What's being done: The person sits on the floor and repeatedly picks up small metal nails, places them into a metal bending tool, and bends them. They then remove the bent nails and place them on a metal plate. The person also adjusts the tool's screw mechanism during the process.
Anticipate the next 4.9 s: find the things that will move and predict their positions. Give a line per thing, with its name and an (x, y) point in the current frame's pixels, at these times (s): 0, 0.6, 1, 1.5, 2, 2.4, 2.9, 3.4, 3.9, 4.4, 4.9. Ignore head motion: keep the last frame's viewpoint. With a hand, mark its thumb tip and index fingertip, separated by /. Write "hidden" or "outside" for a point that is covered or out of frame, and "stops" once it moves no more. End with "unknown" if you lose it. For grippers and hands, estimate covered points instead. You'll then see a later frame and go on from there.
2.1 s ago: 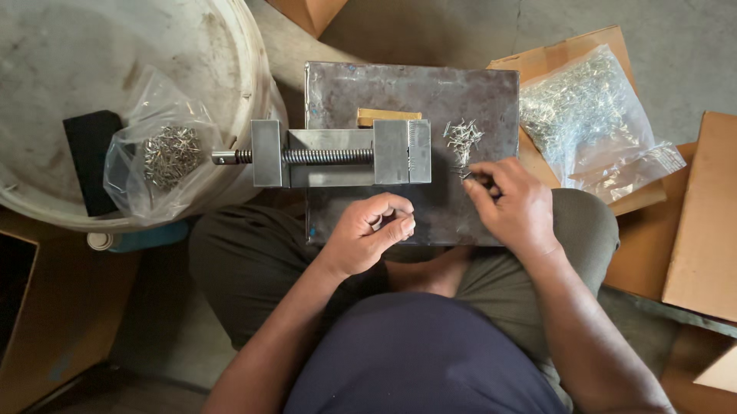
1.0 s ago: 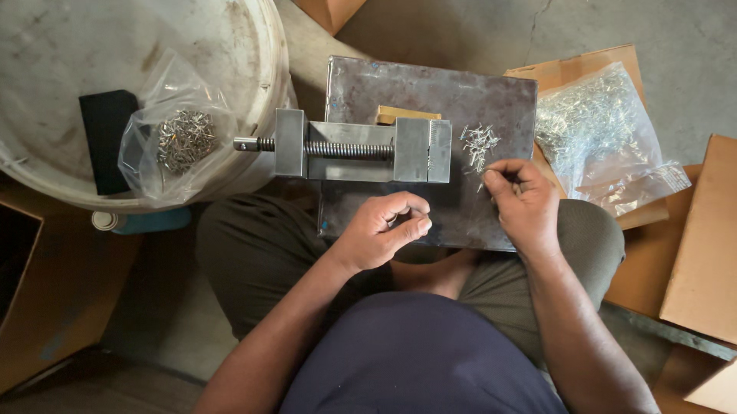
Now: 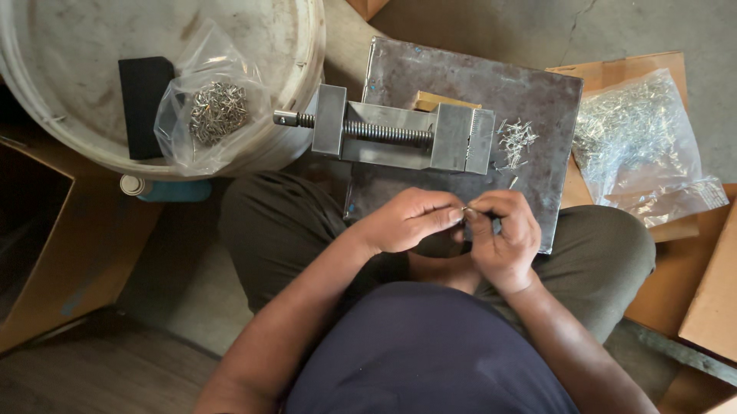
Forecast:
small silver nail: (465, 208) (464, 204) (458, 202) (463, 203) (458, 201) (458, 205) (477, 153) (473, 151) hidden hidden hidden
small silver nail: hidden hidden hidden hidden hidden hidden hidden hidden (461, 211) (490, 170) (474, 158)
left hand: (459, 214)/(468, 225) (462, 211)/(462, 223) (459, 208)/(455, 221) (463, 207)/(463, 218) (453, 194)/(449, 212) (449, 197)/(445, 215) (448, 194)/(448, 208) (451, 197)/(451, 212) (458, 217)/(448, 232) (455, 211)/(454, 223) (453, 202)/(453, 216)
right hand: (471, 206)/(481, 202) (470, 202)/(474, 198) (464, 199)/(464, 199) (473, 197)/(481, 200) (478, 199)/(467, 194) (466, 206)/(476, 198) (492, 157)/(496, 150) (491, 160)/(490, 146) (470, 213)/(467, 200) (497, 175)/(503, 167) (487, 160)/(491, 153)

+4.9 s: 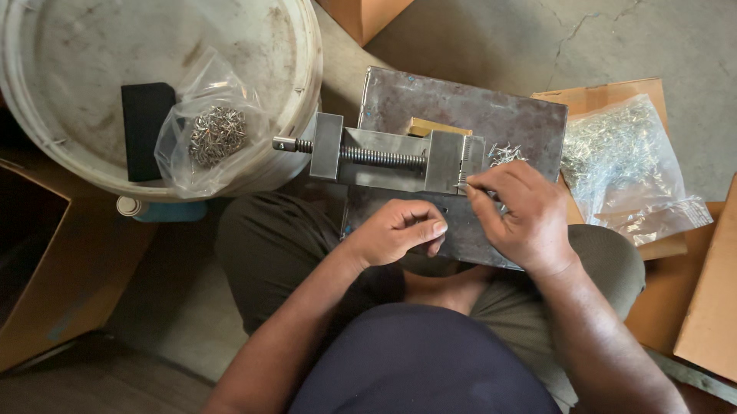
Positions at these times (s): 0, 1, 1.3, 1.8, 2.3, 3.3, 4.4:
small silver nail: (461, 185) (466, 186) (464, 183) (459, 196) (455, 207) (469, 187) hidden
left hand: (441, 227)/(442, 240) (442, 225)/(443, 238) (442, 225)/(443, 236) (430, 238)/(412, 244) (434, 235)/(423, 241) (450, 234)/(452, 227) (443, 233)/(443, 228)
right hand: (473, 188)/(476, 181) (476, 192)/(479, 185) (472, 193)/(474, 182) (452, 222)/(462, 217) (466, 219)/(469, 214) (483, 191)/(487, 184) (509, 193)/(513, 184)

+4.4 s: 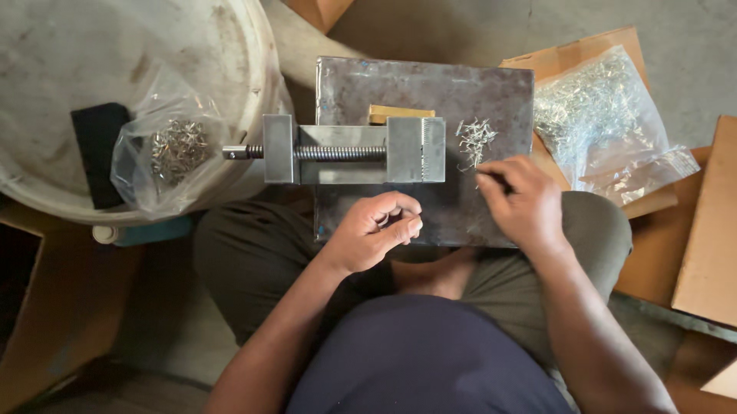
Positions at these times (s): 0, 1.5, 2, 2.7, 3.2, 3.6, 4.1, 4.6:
small silver nail: hidden (436, 214) (436, 217) (443, 183) (439, 178) (439, 175) (439, 174) (432, 217)
left hand: (417, 225)/(417, 219) (436, 224)/(433, 212) (429, 225)/(429, 222) (428, 224)/(432, 226) (430, 226)/(434, 228) (431, 226)/(436, 229) (430, 226)/(434, 228) (427, 221)/(429, 214)
right hand: (481, 177)/(483, 167) (452, 211)/(445, 213) (443, 220)/(447, 209) (452, 182)/(456, 179) (449, 181)/(451, 178) (447, 176)/(451, 173) (447, 179)/(449, 169) (436, 222)/(442, 213)

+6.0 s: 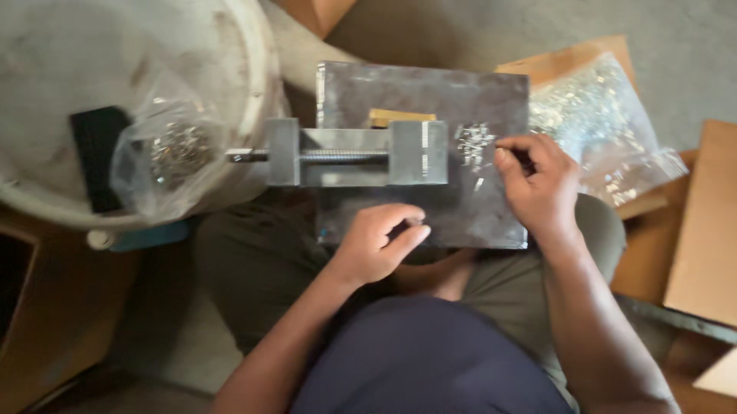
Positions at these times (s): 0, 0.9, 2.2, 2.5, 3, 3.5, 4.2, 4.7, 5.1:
small silver nail: hidden hidden (475, 176) (479, 180) (435, 228) (434, 223) (435, 179) hidden hidden
left hand: (424, 231)/(419, 219) (426, 231)/(421, 220) (424, 232)/(420, 219) (427, 232)/(421, 219) (439, 240)/(435, 226) (429, 232)/(426, 230) (431, 240)/(429, 224) (429, 237)/(423, 227) (430, 238)/(424, 228)
right hand: (501, 152)/(504, 144) (482, 183)/(486, 173) (484, 184)/(482, 176) (484, 188)/(485, 175) (442, 234)/(439, 234) (446, 221)/(450, 216) (444, 184)/(448, 176) (490, 166)/(491, 157) (463, 174)/(465, 161)

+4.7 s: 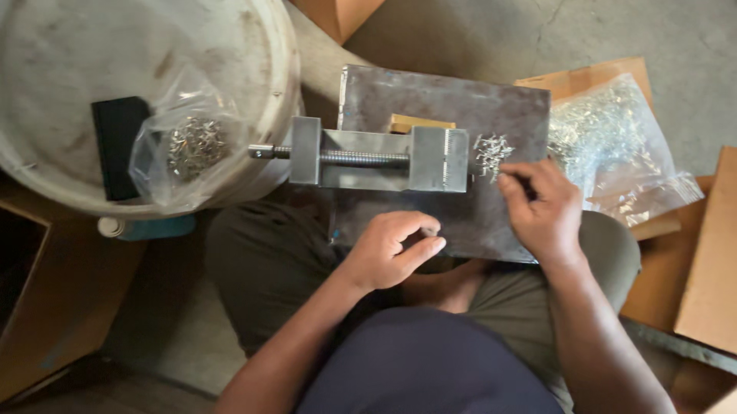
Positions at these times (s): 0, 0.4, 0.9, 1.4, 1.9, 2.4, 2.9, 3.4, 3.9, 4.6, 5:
small silver nail: hidden (474, 175) (472, 200) (440, 231) (459, 204) (454, 185) (449, 184) hidden hidden hidden hidden
right hand: (504, 176)/(506, 167) (477, 182)/(479, 170) (477, 197)/(484, 189) (448, 232)/(450, 225) (471, 205)/(477, 196) (466, 189)/(469, 181) (470, 187)/(470, 179) (514, 176)/(518, 167) (502, 177)/(509, 174) (509, 174)/(512, 169) (498, 180)/(504, 177)

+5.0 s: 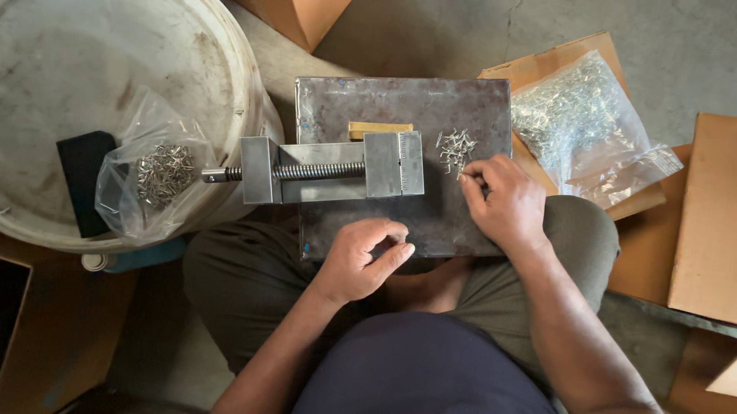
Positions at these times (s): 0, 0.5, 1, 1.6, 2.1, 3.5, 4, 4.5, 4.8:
small silver nail: (459, 176) (420, 232) (414, 239) (413, 196) (410, 192) hidden hidden hidden hidden
left hand: (411, 249)/(404, 239) (408, 247)/(407, 222) (407, 244)/(406, 245) (412, 251)/(411, 236) (411, 250)/(409, 207) (416, 249)/(414, 234) (410, 236)/(408, 231) (414, 239)/(412, 234) (409, 238)/(407, 239)
right hand: (463, 178)/(469, 175) (442, 228)/(436, 235) (423, 243)/(424, 237) (423, 198)/(426, 192) (428, 197)/(426, 185) (424, 225)/(430, 221) (422, 234)/(427, 231) (434, 230)/(428, 228) (425, 235)/(422, 226)

